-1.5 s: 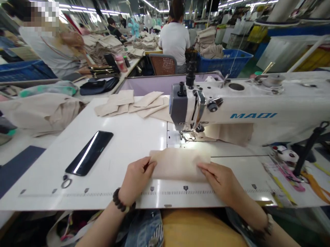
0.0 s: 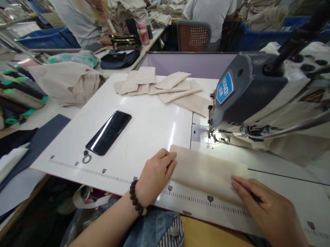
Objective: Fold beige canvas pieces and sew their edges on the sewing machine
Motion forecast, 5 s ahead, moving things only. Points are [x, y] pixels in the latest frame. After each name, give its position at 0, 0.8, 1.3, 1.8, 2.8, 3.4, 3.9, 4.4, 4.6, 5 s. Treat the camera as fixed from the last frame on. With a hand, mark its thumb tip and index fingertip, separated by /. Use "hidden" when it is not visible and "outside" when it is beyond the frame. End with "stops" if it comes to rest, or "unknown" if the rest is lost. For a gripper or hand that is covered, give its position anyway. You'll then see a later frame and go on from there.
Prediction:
beige canvas piece: [206, 173] [202, 171] [201, 170] [202, 171] [199, 170] [197, 136] [199, 135] [201, 132] [202, 132] [200, 129]
left hand: [175, 160]/[178, 156] [175, 158]/[176, 154] [178, 159]/[175, 152] [177, 158]/[175, 151] [182, 172]/[182, 152] [205, 147]/[205, 139] [207, 147]/[206, 133] [207, 146]/[206, 133] [207, 144]/[206, 132] [210, 152]/[206, 152]
right hand: [235, 187]/[231, 180] [234, 182]/[230, 177] [235, 182]/[229, 176] [235, 180]/[238, 179] [206, 184]/[204, 165] [218, 160]/[209, 154] [218, 154]/[211, 149] [216, 153]/[211, 146] [216, 153]/[211, 146] [218, 157]/[212, 153]

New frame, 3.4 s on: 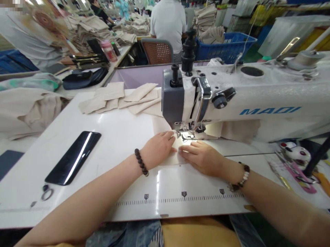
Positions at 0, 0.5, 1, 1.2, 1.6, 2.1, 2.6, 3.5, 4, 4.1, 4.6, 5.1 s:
beige canvas piece: [166, 139] [169, 138] [170, 135] [170, 135] [168, 132] [165, 126] [163, 123] [150, 152] [148, 139] [148, 137] [148, 132] [148, 157]
left hand: [176, 148]/[175, 140] [178, 148]/[176, 135] [178, 146]/[175, 135] [177, 145]/[176, 134] [178, 151]/[177, 152] [176, 141]/[177, 138] [175, 139]/[176, 137] [178, 161]/[176, 163] [174, 148]/[178, 147] [173, 144]/[177, 143] [173, 139]/[176, 138] [169, 174]/[176, 165]
right hand: [186, 157]/[179, 154] [185, 152]/[181, 148] [184, 151]/[180, 146] [184, 151]/[181, 145] [184, 154]/[182, 151] [185, 147]/[182, 142] [185, 148]/[182, 143] [185, 163]/[185, 160] [182, 152]/[181, 144] [182, 151]/[180, 141] [182, 150]/[181, 141] [190, 147]/[187, 146]

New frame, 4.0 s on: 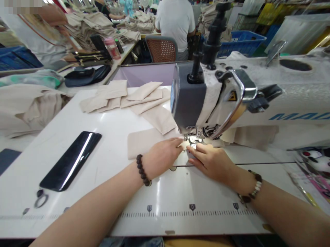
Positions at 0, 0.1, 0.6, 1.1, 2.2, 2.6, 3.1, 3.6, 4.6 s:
beige canvas piece: [152, 143] [152, 140] [152, 134] [151, 167] [171, 186] [180, 153] [180, 146] [181, 143] [172, 130]
left hand: [181, 153]/[184, 152] [180, 149]/[184, 148] [179, 143]/[182, 142] [175, 183]/[183, 172] [168, 186]/[177, 177] [183, 149]/[181, 139] [182, 139]/[180, 136] [182, 139]/[180, 136] [183, 145]/[180, 148]
right hand: [189, 158]/[188, 149] [189, 157]/[187, 146] [190, 156]/[188, 146] [200, 153]/[195, 151] [203, 158]/[195, 157] [200, 161]/[192, 159] [199, 157]/[190, 153] [200, 157]/[190, 152] [198, 154]/[187, 145]

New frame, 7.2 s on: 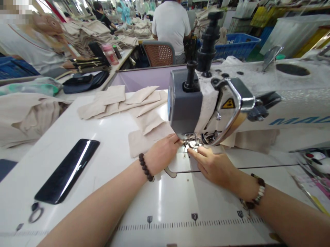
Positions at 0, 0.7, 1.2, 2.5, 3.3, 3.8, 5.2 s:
beige canvas piece: [152, 139] [149, 106] [154, 107] stops
beige canvas piece: hidden hidden hidden [268, 190] [177, 175] [177, 183] [176, 179]
left hand: [179, 147]/[183, 146] [154, 130]/[159, 120] [166, 146]/[171, 142] [204, 197]/[224, 183] [145, 186]/[147, 192] [144, 186]/[144, 163] [143, 179]/[149, 172]
right hand: [199, 160]/[188, 150] [201, 158]/[187, 151] [225, 139]/[228, 139] [260, 229]/[253, 237] [207, 179]/[203, 174] [210, 192]/[204, 183] [207, 186]/[203, 172]

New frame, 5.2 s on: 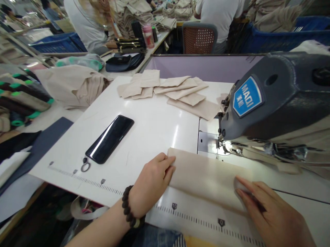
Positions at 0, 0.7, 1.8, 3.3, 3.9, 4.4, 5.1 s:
beige canvas piece: [205, 177] [202, 176] [203, 175] [207, 154] [209, 145] [211, 144] [210, 136]
left hand: [172, 166]/[177, 162] [174, 165]/[175, 158] [177, 163]/[175, 156] [213, 155]/[213, 151] [216, 158]/[216, 149] [215, 155]/[218, 146] unknown
right hand: [240, 196]/[235, 180] [244, 189]/[235, 179] [240, 183]/[239, 176] [231, 181]/[219, 168] [229, 172]/[222, 164] [228, 170]/[221, 162] [230, 169]/[222, 161]

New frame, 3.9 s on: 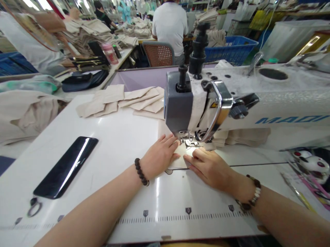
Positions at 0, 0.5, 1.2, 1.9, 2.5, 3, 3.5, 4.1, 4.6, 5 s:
beige canvas piece: [173, 145] [174, 144] [170, 137] [167, 131] [151, 159] [151, 157] [151, 143] [148, 136] [148, 178] [168, 177]
right hand: [189, 165]/[185, 159] [188, 163]/[184, 157] [188, 161]/[185, 156] [189, 156]/[185, 149] [194, 157]/[186, 156] [193, 167]/[191, 171] [195, 156]/[185, 150] [196, 157]/[185, 150] [196, 157]/[187, 153] [196, 157]/[187, 154]

